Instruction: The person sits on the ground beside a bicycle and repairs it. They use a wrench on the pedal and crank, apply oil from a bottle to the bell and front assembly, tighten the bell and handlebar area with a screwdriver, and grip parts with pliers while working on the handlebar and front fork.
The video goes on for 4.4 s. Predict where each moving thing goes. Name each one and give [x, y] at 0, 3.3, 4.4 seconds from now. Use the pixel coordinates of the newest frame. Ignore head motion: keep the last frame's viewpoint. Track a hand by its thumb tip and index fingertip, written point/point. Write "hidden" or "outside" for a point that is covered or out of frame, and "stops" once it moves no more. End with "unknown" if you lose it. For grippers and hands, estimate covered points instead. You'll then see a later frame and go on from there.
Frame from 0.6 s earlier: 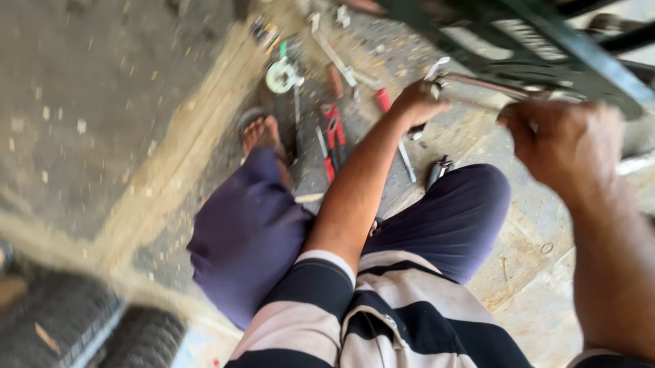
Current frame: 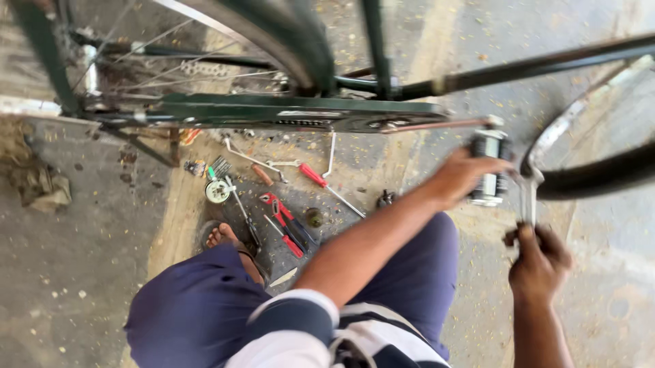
black pedal on chrome crank: [489, 168] [325, 174] [317, 172]
red and black pliers: [287, 221] [298, 240] [394, 227]
left hand: [508, 161]/[513, 156] [360, 110]/[346, 111] [346, 118]/[334, 117]
right hand: [525, 226]/[520, 225] [315, 259]/[312, 252] [430, 258]/[410, 219]

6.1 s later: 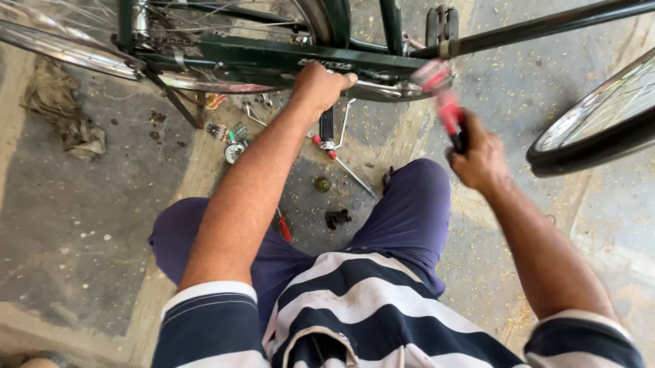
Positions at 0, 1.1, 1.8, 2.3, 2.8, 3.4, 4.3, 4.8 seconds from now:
black pedal on chrome crank: [326, 125] [318, 117] [384, 108] [433, 133] stops
red and black pliers: [446, 102] [523, 105] [483, 242] hidden hidden hidden [400, 217] [400, 217]
chrome bicycle bell with green lever: [234, 152] [234, 152] [234, 152] [234, 152] [237, 147] [261, 152] [226, 138] [199, 139]
left hand: [355, 80]/[342, 79] [325, 123]/[325, 116] [381, 112]/[395, 100] [429, 153]/[413, 142] [255, 148]/[215, 140] [265, 171]/[254, 128] [241, 152]/[228, 119] [238, 160]/[195, 117]
right hand: [459, 147]/[473, 119] [469, 137]/[504, 116] [435, 229]/[449, 215] [401, 235]/[405, 219] [401, 240]/[402, 227] [405, 226]/[404, 216] [282, 251]/[277, 237] [260, 216]/[261, 207]

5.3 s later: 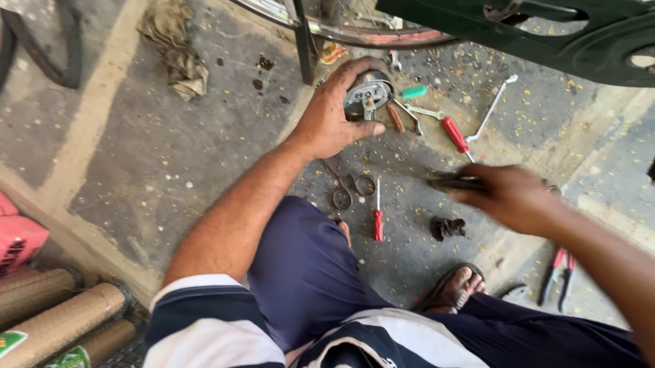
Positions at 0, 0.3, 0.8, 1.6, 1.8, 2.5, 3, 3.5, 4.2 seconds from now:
chrome bicycle bell with green lever: [367, 96] [397, 114] [437, 118] [422, 86] [422, 90] [434, 98] [436, 98] [437, 97] [443, 96]
black-handled screwdriver: [458, 183] [535, 203] [412, 228] stops
oil bottle with green cap: [445, 182] [445, 182] [445, 182] [487, 155] [540, 134] [508, 145] stops
left hand: [382, 130]/[380, 62] [393, 140]/[398, 81] [421, 165]/[438, 84] [415, 142]/[427, 88] [416, 139]/[429, 87] [416, 146]/[438, 100] stops
right hand: [459, 198]/[464, 181] [521, 217]/[519, 201] [432, 227]/[444, 207] [476, 187]/[493, 140] [526, 168]/[573, 115] [507, 169]/[528, 131] [511, 169]/[527, 131] [508, 166]/[530, 128] [512, 168]/[535, 125]

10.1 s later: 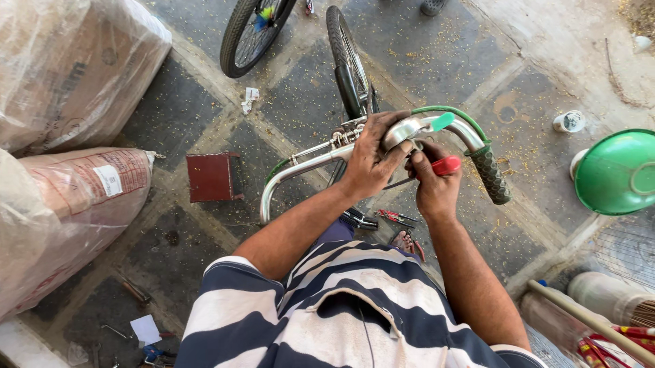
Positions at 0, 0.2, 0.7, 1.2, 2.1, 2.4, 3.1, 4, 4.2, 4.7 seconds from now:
chrome bicycle bell with green lever: [403, 133] [398, 140] [409, 93] [402, 96] [416, 108] [418, 108] [419, 103] [444, 104] stops
large red-handled screwdriver: [426, 173] [431, 175] [426, 175] [434, 165] [424, 147] [429, 148] [463, 240] [508, 187] [492, 178] [488, 175]
chrome handlebar with green grips and front wheel: [348, 150] [348, 150] [348, 150] [366, 139] [349, 148] [348, 145] [344, 141] [359, 140] stops
left hand: [407, 144]/[404, 115] [407, 148]/[404, 122] [419, 104]/[415, 72] [415, 101]/[406, 89] [423, 120]/[420, 91] [414, 132]/[422, 90] [416, 113]/[420, 85] [435, 120]/[441, 83] stops
right hand: [416, 155]/[417, 143] [412, 164]/[411, 148] [404, 166]/[410, 154] [414, 155]/[417, 141] [412, 130]/[410, 128] [417, 128]/[417, 130] [446, 237]/[448, 232] [547, 236]/[517, 201] [526, 216]/[504, 184] [513, 203]/[501, 182]

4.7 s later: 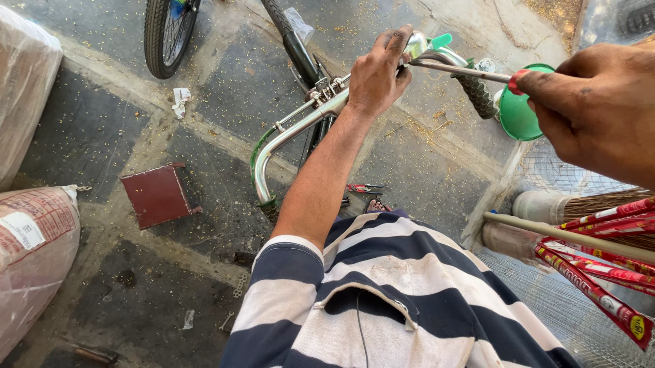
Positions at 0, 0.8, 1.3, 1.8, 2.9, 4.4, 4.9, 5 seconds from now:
large red-handled screwdriver: [504, 79] [495, 81] [495, 78] [493, 77] [494, 76] [494, 89] [489, 90] [499, 86]
right hand: [535, 97]/[517, 82] [525, 102]/[510, 79] [513, 93]/[521, 72] [529, 97]/[521, 73] [496, 74]/[496, 62] [505, 95]/[509, 94] [507, 102]/[508, 84] [514, 101]/[511, 74]

